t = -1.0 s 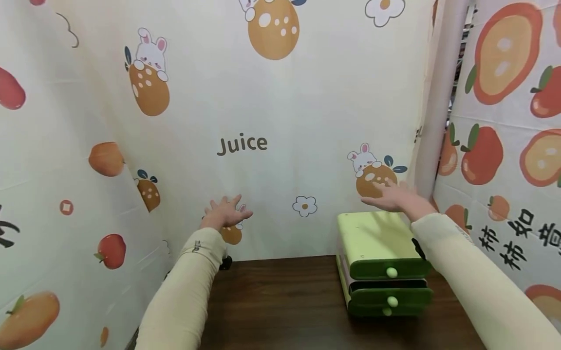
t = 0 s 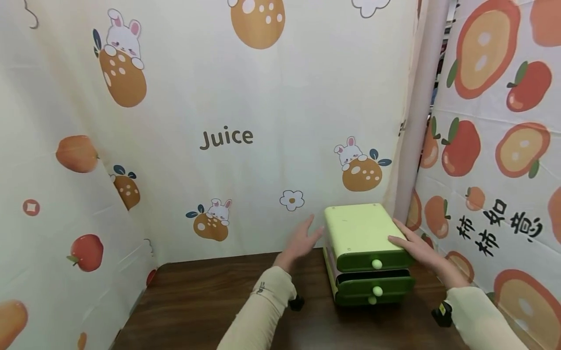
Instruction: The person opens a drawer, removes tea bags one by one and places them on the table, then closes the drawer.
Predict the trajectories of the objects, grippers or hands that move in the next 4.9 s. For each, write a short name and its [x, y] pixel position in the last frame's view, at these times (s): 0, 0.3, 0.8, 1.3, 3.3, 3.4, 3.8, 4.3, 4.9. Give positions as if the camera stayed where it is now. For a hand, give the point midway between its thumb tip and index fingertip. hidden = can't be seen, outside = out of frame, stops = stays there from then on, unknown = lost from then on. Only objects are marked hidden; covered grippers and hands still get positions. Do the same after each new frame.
light green mini drawer cabinet: [366, 248] [367, 248] [364, 251] [340, 254] [267, 251] stops
dark green drawer with round knob: [375, 261] [376, 261] [373, 265] [347, 269] [267, 265] [268, 265] [268, 265] [269, 266] [271, 281]
dark green drawer with round knob: [375, 287] [375, 287] [373, 288] [347, 293] [269, 289] [269, 289] [260, 290] [255, 287] hidden
left hand: [319, 221] [334, 229] [332, 233] [307, 239] [236, 245] stops
right hand: [396, 227] [399, 231] [396, 235] [372, 239] [292, 239] [284, 255] [268, 278] [267, 276] [272, 305]

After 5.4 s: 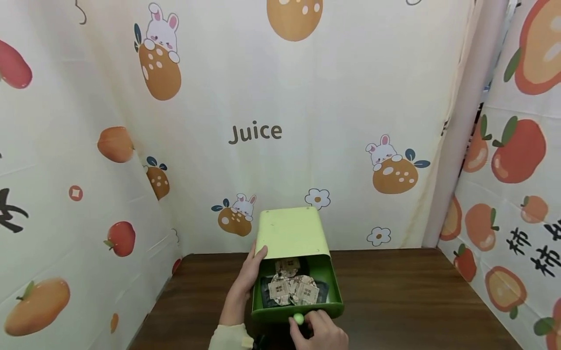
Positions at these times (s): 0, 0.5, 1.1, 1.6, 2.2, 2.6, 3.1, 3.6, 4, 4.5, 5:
beige and black tea bag packet: [288, 266] [284, 266] [284, 266] [284, 266] [286, 268] [293, 288] [319, 261] [340, 261] [346, 266] [339, 274] [338, 276]
right hand: [297, 328] [292, 332] [295, 281] [297, 277] [293, 279] [292, 282] [330, 266] [348, 267] [353, 274] [345, 278] [343, 284]

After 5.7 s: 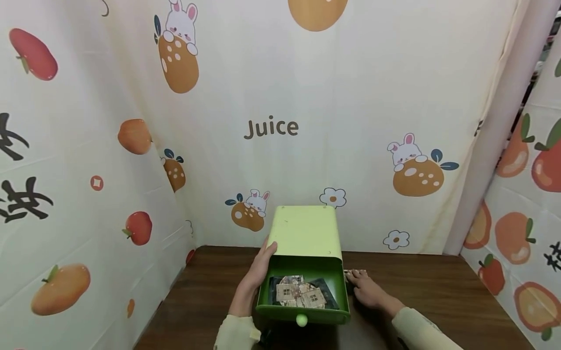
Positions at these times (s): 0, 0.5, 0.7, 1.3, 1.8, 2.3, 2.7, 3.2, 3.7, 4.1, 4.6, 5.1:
beige and black tea bag packet: [317, 296] [317, 296] [317, 296] [317, 296] [317, 296] [317, 296] [317, 296] [313, 299] [308, 298] [306, 298] [302, 291] [306, 296]
right hand: [352, 284] [350, 283] [350, 284] [353, 282] [357, 288] [341, 284] [317, 300] [310, 307] [315, 304] [310, 299] [297, 294] [307, 295]

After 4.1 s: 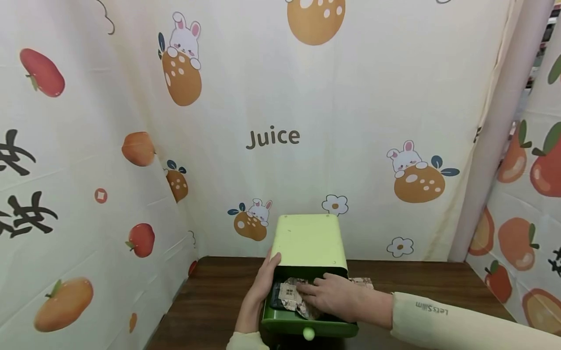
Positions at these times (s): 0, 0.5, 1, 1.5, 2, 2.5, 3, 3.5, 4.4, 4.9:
beige and black tea bag packet: [311, 306] [306, 299] [312, 302] [336, 300] [360, 293] [382, 285] stops
right hand: [315, 307] [303, 303] [313, 304] [344, 301] [374, 291] [390, 291] [389, 287] [388, 285] [385, 293] [386, 289]

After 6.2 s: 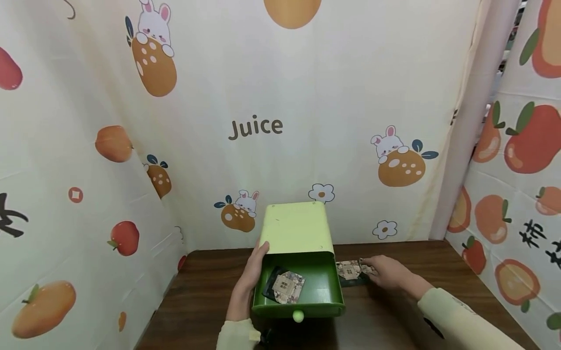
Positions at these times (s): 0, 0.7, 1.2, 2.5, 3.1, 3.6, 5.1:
beige and black tea bag packet: [284, 286] [284, 286] [284, 286] [276, 281] [289, 277] [308, 271] [394, 257]
right hand: [366, 271] [341, 258] [303, 277] [277, 283] [296, 282] [310, 272] [394, 261]

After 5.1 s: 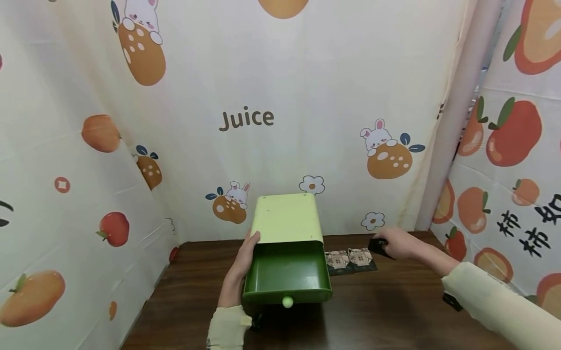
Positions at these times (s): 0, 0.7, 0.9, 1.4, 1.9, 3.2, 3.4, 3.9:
right hand: [380, 250] [384, 253] [384, 253] [384, 258] [388, 264] [372, 258] [358, 259] [308, 314]

